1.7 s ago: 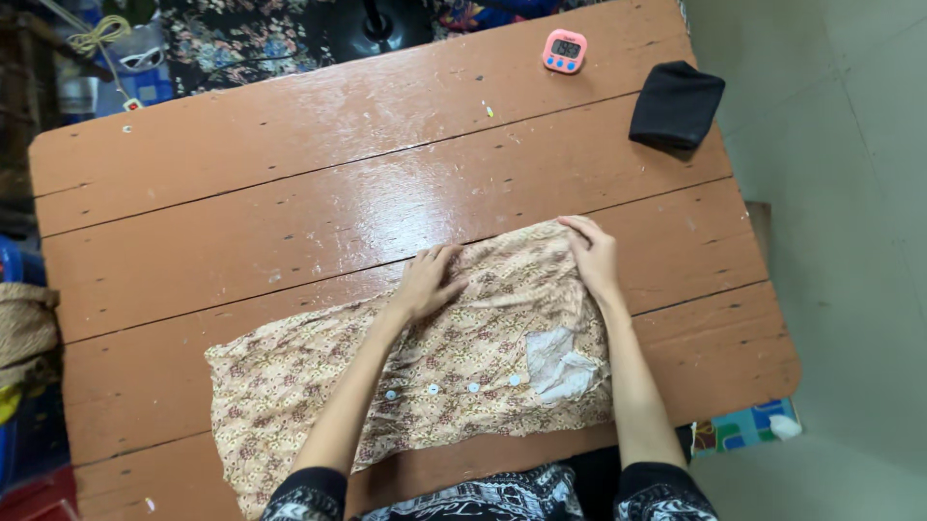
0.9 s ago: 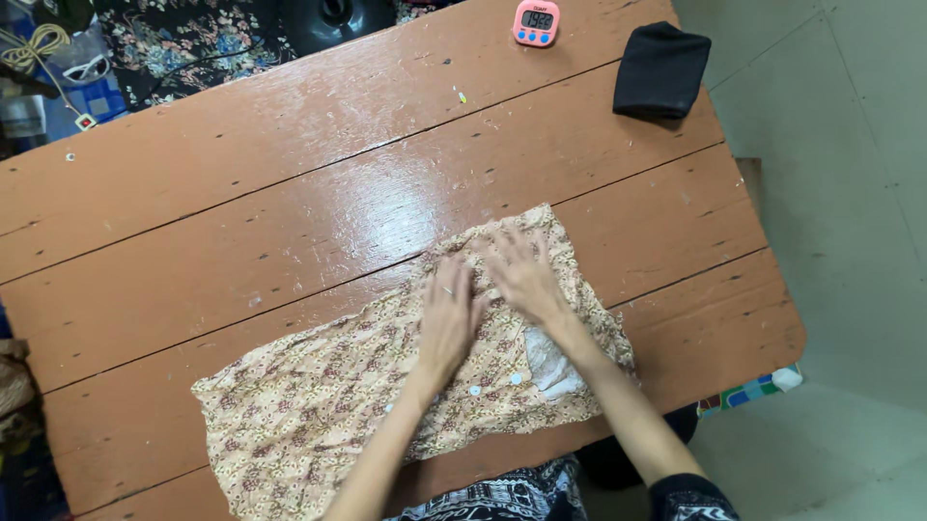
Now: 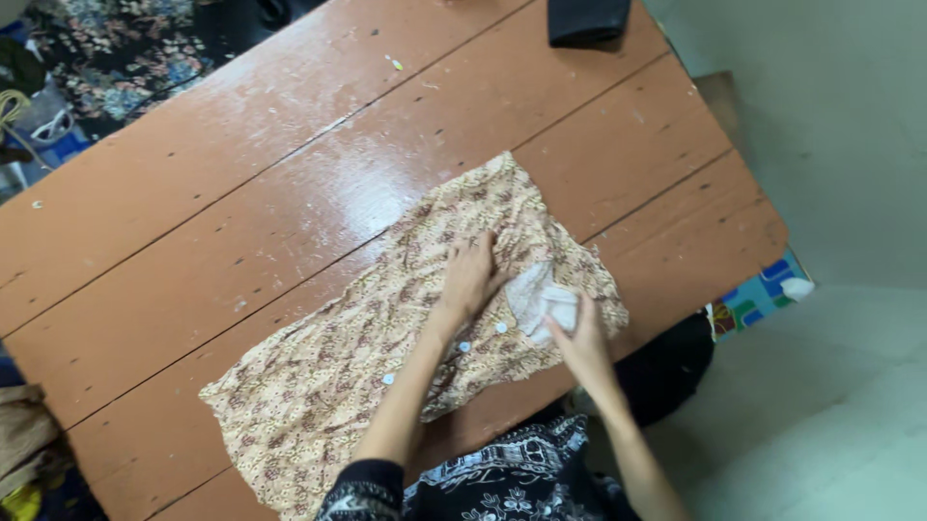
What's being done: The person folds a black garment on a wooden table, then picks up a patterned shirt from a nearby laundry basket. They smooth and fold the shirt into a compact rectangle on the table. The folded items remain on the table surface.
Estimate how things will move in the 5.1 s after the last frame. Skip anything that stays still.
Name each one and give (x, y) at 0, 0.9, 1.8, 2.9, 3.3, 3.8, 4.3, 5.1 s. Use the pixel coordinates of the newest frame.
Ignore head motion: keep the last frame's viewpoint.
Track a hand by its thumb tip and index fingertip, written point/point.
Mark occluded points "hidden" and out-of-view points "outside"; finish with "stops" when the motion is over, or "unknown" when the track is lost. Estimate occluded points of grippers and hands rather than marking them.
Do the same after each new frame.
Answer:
beige patterned shirt: (413, 330) (410, 347) (386, 365) (360, 373) (352, 364) (348, 367) (359, 362) (376, 361)
left hand: (510, 273)/(491, 232) (372, 336)/(339, 310) (264, 425)/(229, 408) (163, 390)/(166, 387) (248, 389)/(225, 363) (190, 406)/(148, 401) (242, 463)/(198, 463) (281, 424)/(265, 405)
right hand: (548, 318)/(574, 289) (475, 329)/(477, 291) (311, 436)/(286, 408) (302, 429)/(277, 408) (261, 397)/(236, 369) (322, 319)/(315, 283) (370, 379)/(348, 350) (334, 419)/(330, 380)

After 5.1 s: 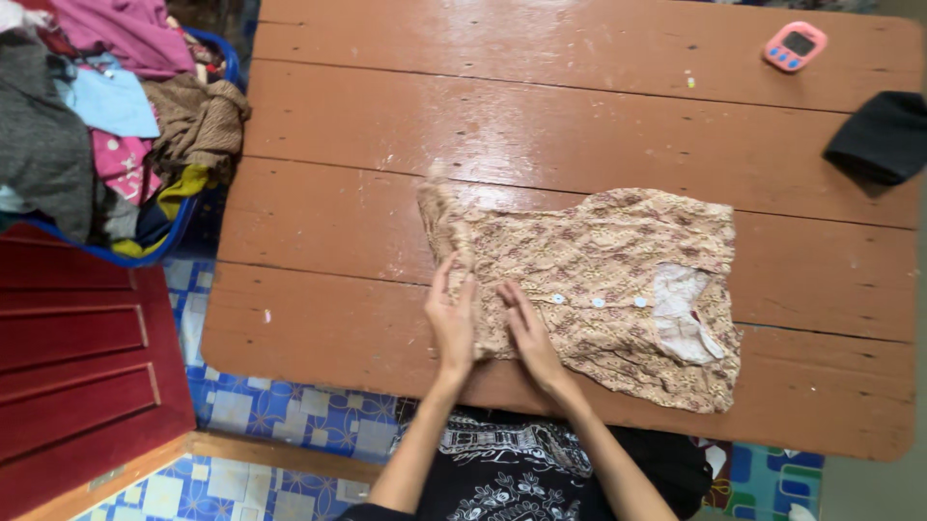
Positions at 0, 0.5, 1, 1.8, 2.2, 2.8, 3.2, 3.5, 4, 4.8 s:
beige patterned shirt: (579, 289) (649, 299) (663, 312) (728, 325) (724, 332) (712, 327) (662, 316) (649, 312) (674, 320) (528, 302)
left hand: (475, 280)/(464, 257) (702, 385)/(717, 336) (580, 322)/(562, 284) (737, 363)/(714, 292) (723, 350)/(744, 313) (664, 300)/(666, 286) (541, 284)/(526, 270) (543, 298)/(530, 277) (570, 306)/(573, 286) (346, 289)/(333, 278)
right hand: (510, 308)/(509, 277) (717, 320)/(718, 305) (746, 337)/(775, 303) (724, 377)/(709, 339) (734, 392)/(708, 356) (662, 379)/(681, 365) (707, 355)/(736, 341) (704, 338)/(733, 334) (625, 318)/(630, 309) (408, 289)/(407, 254)

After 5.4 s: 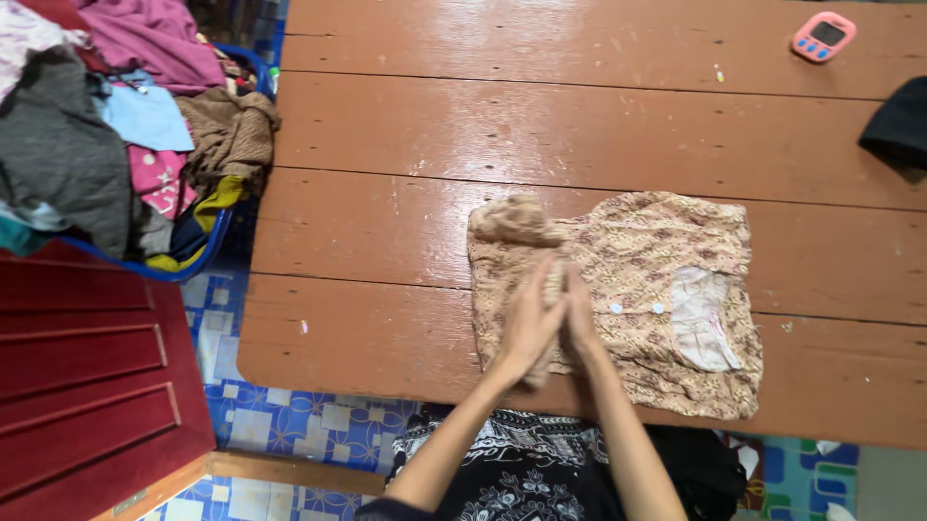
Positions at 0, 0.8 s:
beige patterned shirt: (616, 297) (646, 310)
left hand: (562, 298)/(550, 250) (553, 307)/(520, 272)
right hand: (573, 267)/(550, 264) (586, 342)/(603, 311)

